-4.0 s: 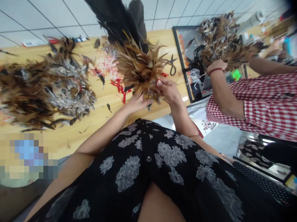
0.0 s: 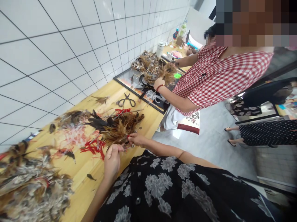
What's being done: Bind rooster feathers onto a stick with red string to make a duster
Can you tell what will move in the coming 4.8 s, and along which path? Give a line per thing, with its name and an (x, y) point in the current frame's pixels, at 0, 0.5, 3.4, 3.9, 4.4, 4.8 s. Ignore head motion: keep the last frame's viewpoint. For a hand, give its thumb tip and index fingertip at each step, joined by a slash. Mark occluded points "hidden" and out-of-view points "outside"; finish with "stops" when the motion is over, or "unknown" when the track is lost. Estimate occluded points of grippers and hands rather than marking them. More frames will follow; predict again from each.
feather duster on a stick: (116, 131) (107, 136) (133, 113) (129, 115) (112, 124) (106, 126)
tuft of brown feathers: hidden hidden (122, 139) (106, 143) (118, 134) (113, 134)
left hand: (116, 144)/(118, 151) (115, 149)/(115, 149) (133, 143)/(130, 147) (105, 144)/(105, 144) (126, 132)/(125, 138) (118, 134)/(119, 140)
right hand: (125, 138)/(130, 141) (123, 141)/(127, 144) (144, 121)/(143, 126) (139, 120)/(140, 127) (121, 131)/(125, 136) (116, 132)/(121, 138)

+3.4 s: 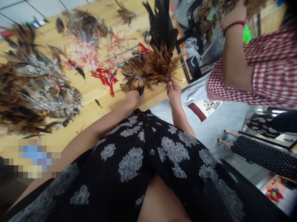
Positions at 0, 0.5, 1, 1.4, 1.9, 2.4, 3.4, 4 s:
feather duster on a stick: (162, 60) (156, 60) (133, 60) (126, 59) (121, 58) (118, 58) hidden (123, 45)
red binding string: hidden hidden hidden hidden hidden hidden (123, 87) (133, 87)
tuft of brown feathers: (135, 86) (119, 80) (136, 77) (131, 74) (127, 69) (125, 68) hidden hidden
left hand: (144, 96)/(139, 98) (118, 81)/(118, 82) (146, 80)/(142, 86) (137, 77)/(135, 85) (130, 77)/(130, 85) (130, 78)/(124, 81) (125, 87)/(118, 84) (128, 89)/(133, 93)
right hand: (170, 78)/(164, 85) (164, 74)/(160, 83) (139, 76)/(142, 84) (134, 74)/(137, 83) (128, 74)/(134, 86) (129, 82)/(130, 86) unknown

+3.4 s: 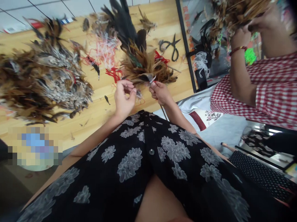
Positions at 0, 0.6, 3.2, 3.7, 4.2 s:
feather duster on a stick: hidden (144, 52) hidden (184, 11) (119, 36)
red binding string: (135, 88) (145, 89) hidden hidden hidden
left hand: (138, 89)/(131, 85) (142, 90)/(143, 95) unknown

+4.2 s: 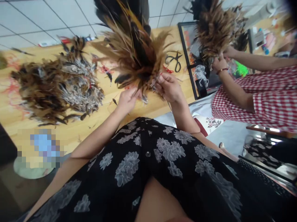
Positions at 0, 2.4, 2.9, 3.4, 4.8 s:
feather duster on a stick: (139, 52) (153, 80) (181, 60) (140, 53) (141, 68)
red binding string: hidden (83, 93) (75, 102) (149, 85) (150, 90)
right hand: (152, 73)/(150, 86) (167, 88)/(169, 90) (183, 75)/(188, 84) (150, 78)/(153, 83) (148, 83)/(150, 85)

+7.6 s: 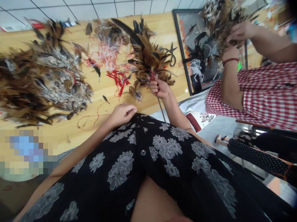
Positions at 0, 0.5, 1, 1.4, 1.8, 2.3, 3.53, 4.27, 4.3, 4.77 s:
feather duster on a stick: (148, 59) (150, 55) (130, 73) (134, 71) (181, 60) (179, 75) (145, 75) (143, 72) (143, 72) (167, 63)
red binding string: (140, 102) (138, 87) (141, 89) (144, 91) (175, 83) (178, 95) (153, 92) (151, 93) (151, 94) (165, 85)
small tuft of brown feathers: (135, 93) (135, 93) (135, 93) (135, 93) (135, 93) (138, 94) (150, 93) (150, 89) (151, 90) (164, 79)
left hand: (135, 110)/(134, 114) (137, 91)/(135, 90) unknown
right hand: (151, 79)/(152, 79) (152, 77)/(152, 82) (137, 90)/(141, 94) (142, 90)/(143, 93) (169, 82)/(173, 86) (173, 96)/(175, 101) (152, 93)/(155, 97) (147, 94)/(151, 98) (148, 93)/(151, 97) (165, 81)/(167, 85)

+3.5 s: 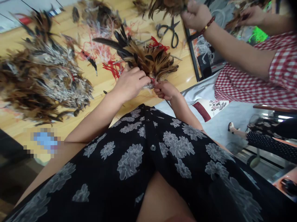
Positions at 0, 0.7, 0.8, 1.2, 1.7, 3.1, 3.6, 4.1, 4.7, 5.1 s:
feather duster on a stick: (142, 62) (139, 59) (139, 58) (166, 42) (174, 17) outside (174, 3) (168, 3) (160, 11) outside
red binding string: (153, 81) (151, 83) (151, 84) (166, 71) (173, 54) (176, 41) (172, 43) (169, 44) (164, 50) (172, 37)
small tuft of brown feathers: (147, 81) (146, 77) (146, 77) (162, 62) (170, 43) hidden hidden hidden hidden hidden
left hand: (145, 82)/(147, 85) (148, 76)/(149, 77) (148, 75)/(148, 76) (159, 74)/(158, 74) (168, 53)/(164, 57) (171, 35)/(162, 41) unknown
right hand: (153, 82)/(155, 86) (147, 84)/(151, 88) (148, 83)/(151, 87) (165, 67)/(168, 71) (171, 52)/(172, 60) (167, 48)/(170, 51) (167, 44)/(167, 51) (166, 43)/(166, 51) (160, 46)/(162, 54) (166, 39)/(170, 43)

